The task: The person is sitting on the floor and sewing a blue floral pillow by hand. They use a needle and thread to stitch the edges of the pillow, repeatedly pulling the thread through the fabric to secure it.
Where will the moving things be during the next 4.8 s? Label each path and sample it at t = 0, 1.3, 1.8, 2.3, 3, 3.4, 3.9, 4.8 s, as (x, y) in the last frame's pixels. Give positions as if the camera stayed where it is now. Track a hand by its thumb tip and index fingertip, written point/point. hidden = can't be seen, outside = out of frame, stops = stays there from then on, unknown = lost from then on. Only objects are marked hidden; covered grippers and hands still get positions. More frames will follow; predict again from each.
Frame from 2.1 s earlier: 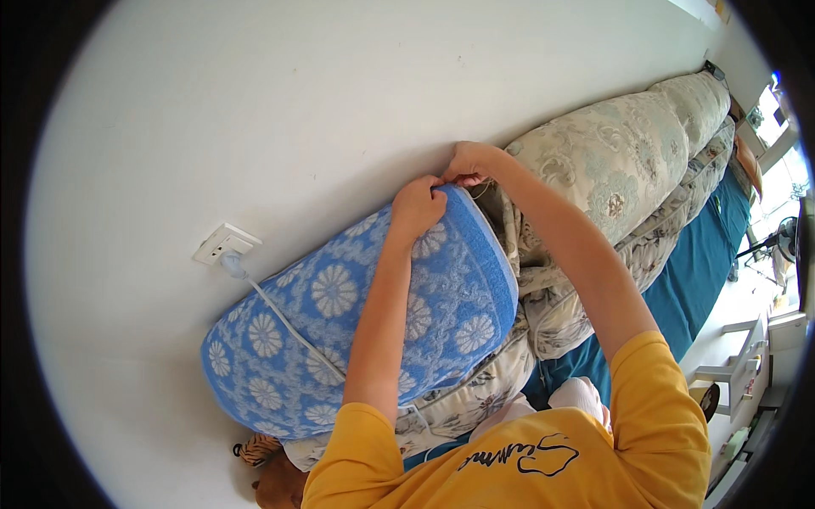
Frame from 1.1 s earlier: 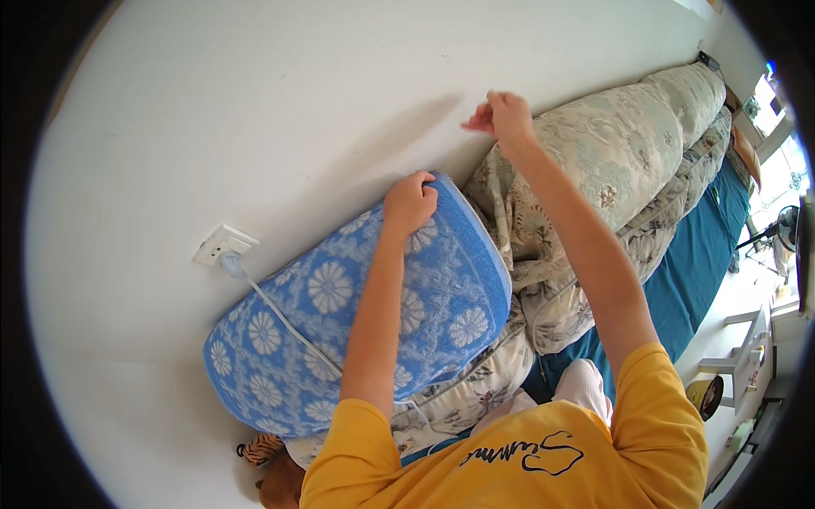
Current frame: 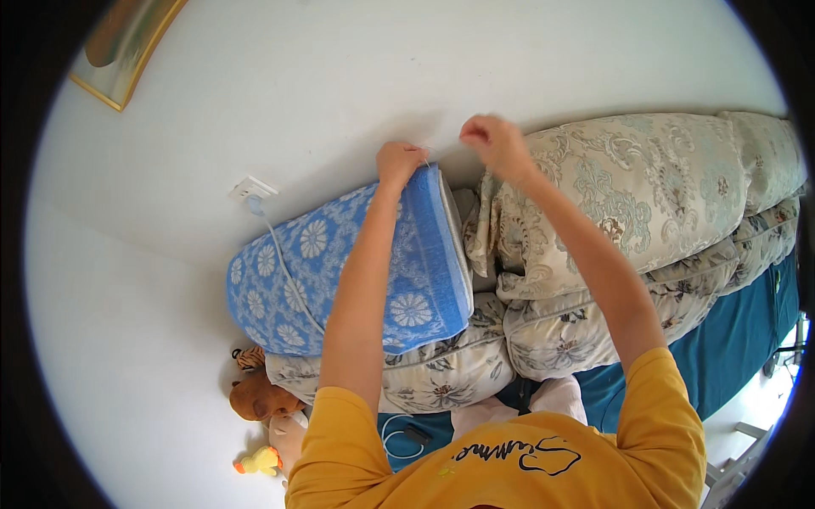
sewing needle with white thread: (463, 136) (487, 133) (539, 123) (603, 130) (430, 161) (429, 159) (508, 149) (606, 168)
left hand: (424, 153)/(422, 156) (415, 158)/(418, 165) (426, 168)/(421, 173) (431, 172)/(420, 168) (423, 148)/(423, 150) (420, 149)/(422, 150) (415, 167)/(416, 167) (428, 175)/(411, 170)
right hand: (467, 137)/(467, 135) (480, 137)/(481, 142) (537, 134)/(540, 135) (594, 130)/(594, 135) (442, 167)/(437, 163) (432, 161)/(432, 166) (505, 158)/(509, 155) (597, 168)/(597, 174)

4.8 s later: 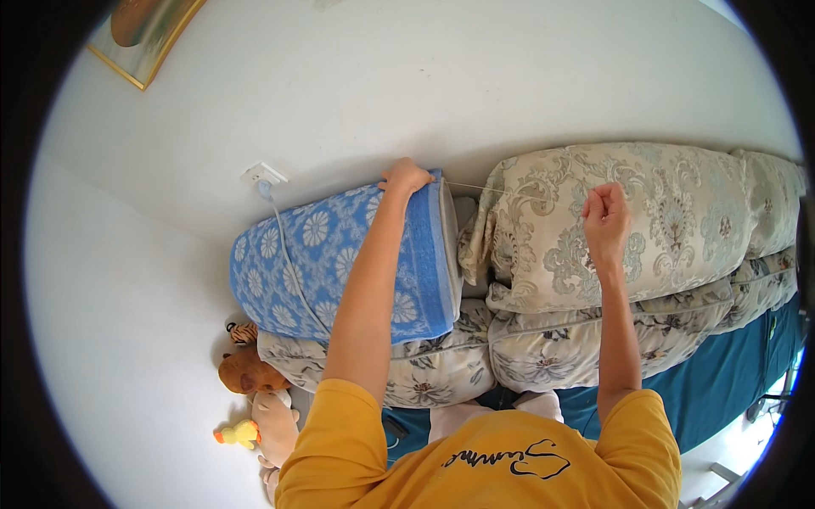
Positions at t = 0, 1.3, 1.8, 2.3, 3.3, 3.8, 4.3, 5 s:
sewing needle with white thread: (602, 193) (543, 168) (548, 168) (548, 161) (554, 157) (585, 154) (592, 165) (565, 164)
left hand: (432, 179)/(416, 171) (416, 311)/(397, 292) (466, 299)/(454, 281) (379, 325)/(383, 331) (301, 351)/(300, 347) (243, 272)/(243, 276) (246, 231)/(247, 240) (228, 249)/(225, 249)
right hand: (594, 192)/(592, 199) (547, 167)/(540, 164) (550, 166)/(544, 164) (551, 162)/(545, 159) (555, 157)/(550, 152) (587, 155)/(581, 152) (593, 166)/(590, 165) (565, 172)/(564, 164)

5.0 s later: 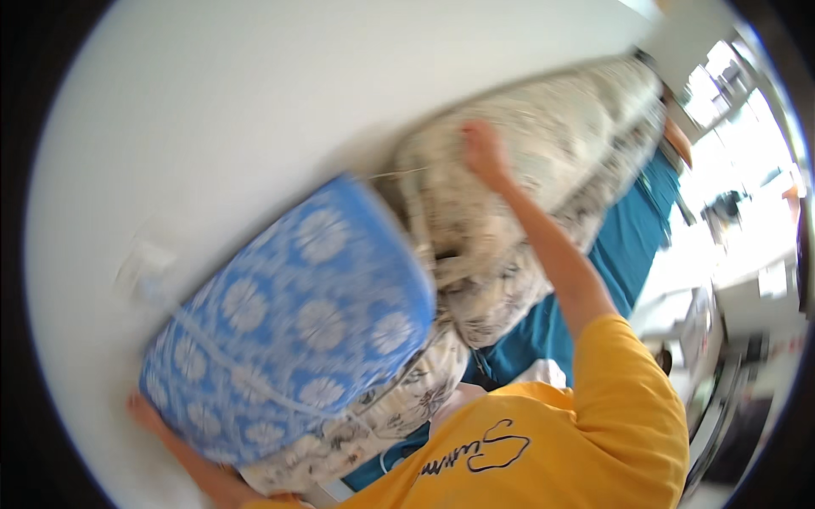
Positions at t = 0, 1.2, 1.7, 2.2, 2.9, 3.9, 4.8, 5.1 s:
sewing needle with white thread: (467, 129) (477, 125) (478, 113) (485, 118) (380, 126) (354, 183) stops
left hand: (135, 391)/(131, 394) (333, 307)/(304, 287) (411, 304)/(383, 285) (336, 282)/(318, 255) (331, 276)/(312, 251) (347, 213)/(330, 198) stops
right hand: (469, 135)/(465, 129) (472, 122)/(471, 118) (476, 117)/(473, 116) (484, 120)/(481, 119) (390, 124)/(384, 126) (358, 178)/(358, 179) (365, 185)/(359, 182) (370, 183)/(363, 179)

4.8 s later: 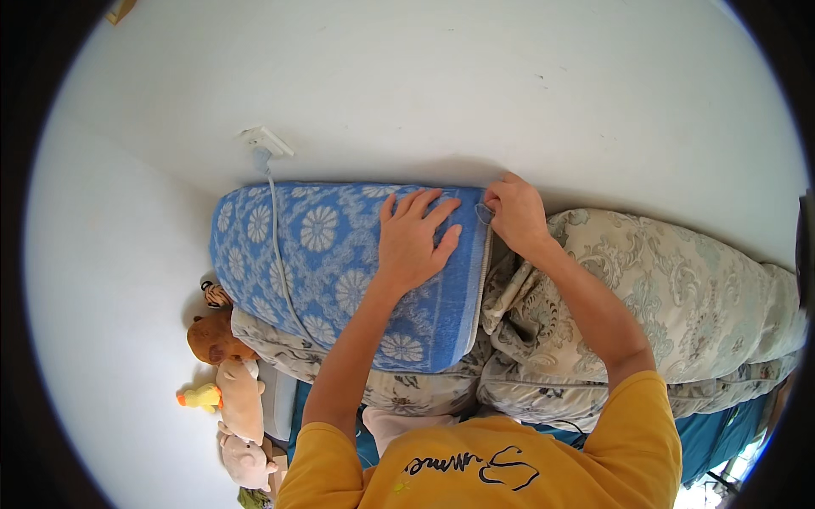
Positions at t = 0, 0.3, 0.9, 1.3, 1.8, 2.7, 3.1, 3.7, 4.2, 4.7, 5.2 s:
left hand: (454, 227)/(454, 203) (454, 227)/(452, 203) (454, 228)/(454, 203) (456, 228)/(455, 202) (455, 227)/(454, 201) (458, 223)/(453, 203) (459, 223)/(454, 204) (453, 193)/(457, 194) (451, 197)/(457, 191) (451, 195)/(453, 193) (447, 190)/(455, 187)
right hand: (498, 211)/(493, 205) (504, 213)/(499, 205) (502, 218)/(498, 205) (494, 212)/(493, 206) (496, 201)/(494, 201) (501, 205)/(497, 202) (491, 203)/(490, 199) (488, 196)/(490, 194) (494, 202)/(498, 199) (484, 202)/(486, 204) (487, 199)/(488, 200)

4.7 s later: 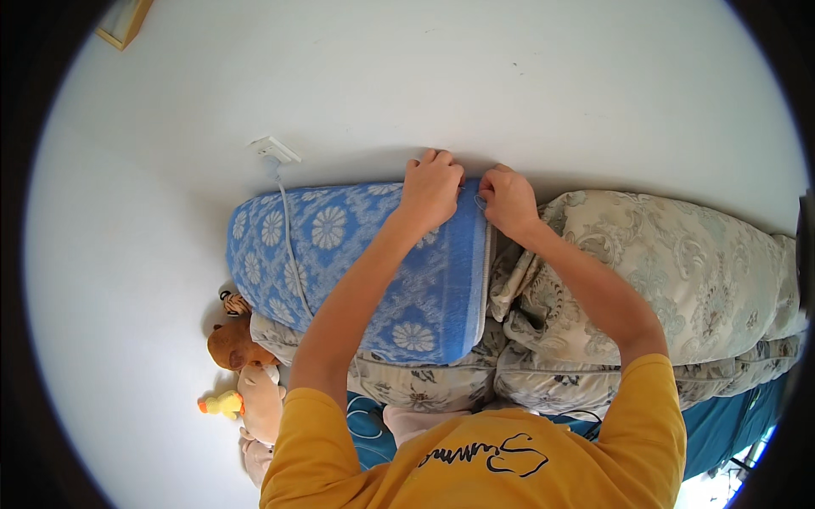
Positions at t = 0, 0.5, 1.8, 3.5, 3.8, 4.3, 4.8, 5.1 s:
sewing needle with white thread: (478, 191) (478, 190) (476, 190) (284, 174) (334, 165) (470, 145) (570, 116) (474, 179)
left hand: (453, 187)/(454, 185) (448, 183)/(456, 179) (448, 186)/(452, 184) (282, 194)/(289, 187) (313, 176)/(322, 170) (438, 142)/(445, 144) (426, 154)/(421, 136) (443, 201)/(436, 187)
right hand: (485, 192)/(487, 194) (488, 189)/(489, 190) (492, 193)/(486, 192) (487, 167)/(483, 165) (416, 157)/(409, 153) (462, 144)/(453, 136) (563, 122)/(555, 118) (487, 181)/(484, 180)

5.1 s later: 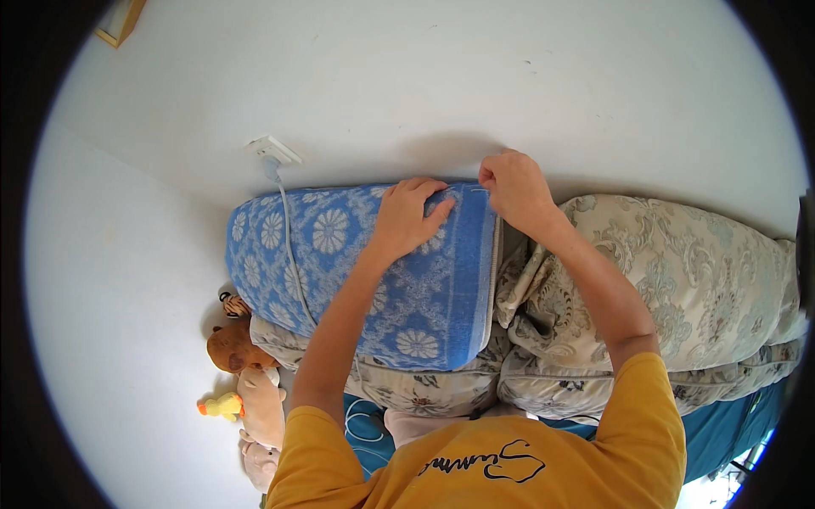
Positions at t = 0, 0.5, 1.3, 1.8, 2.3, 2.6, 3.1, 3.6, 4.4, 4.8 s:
sewing needle with white thread: (481, 182) (480, 190) (468, 190) (471, 195) (468, 194) (467, 193) (470, 194) (463, 191) (461, 187) (439, 175)
left hand: (450, 205)/(442, 191) (456, 208)/(443, 189) (454, 207)/(441, 190) (451, 209)/(443, 193) (457, 217)/(446, 199) (456, 216)/(445, 198) (456, 217)/(444, 196) (440, 192)/(442, 186) (439, 194)/(448, 186) (417, 186)/(432, 177)
right hand: (495, 184)/(492, 183) (495, 189)/(490, 189) (478, 198)/(478, 191) (477, 196)/(480, 194) (479, 193)/(479, 193) (476, 191)/(479, 189) (481, 195)/(483, 196) (474, 194)/(473, 193) (471, 188)/(473, 192) (479, 187)/(481, 189)

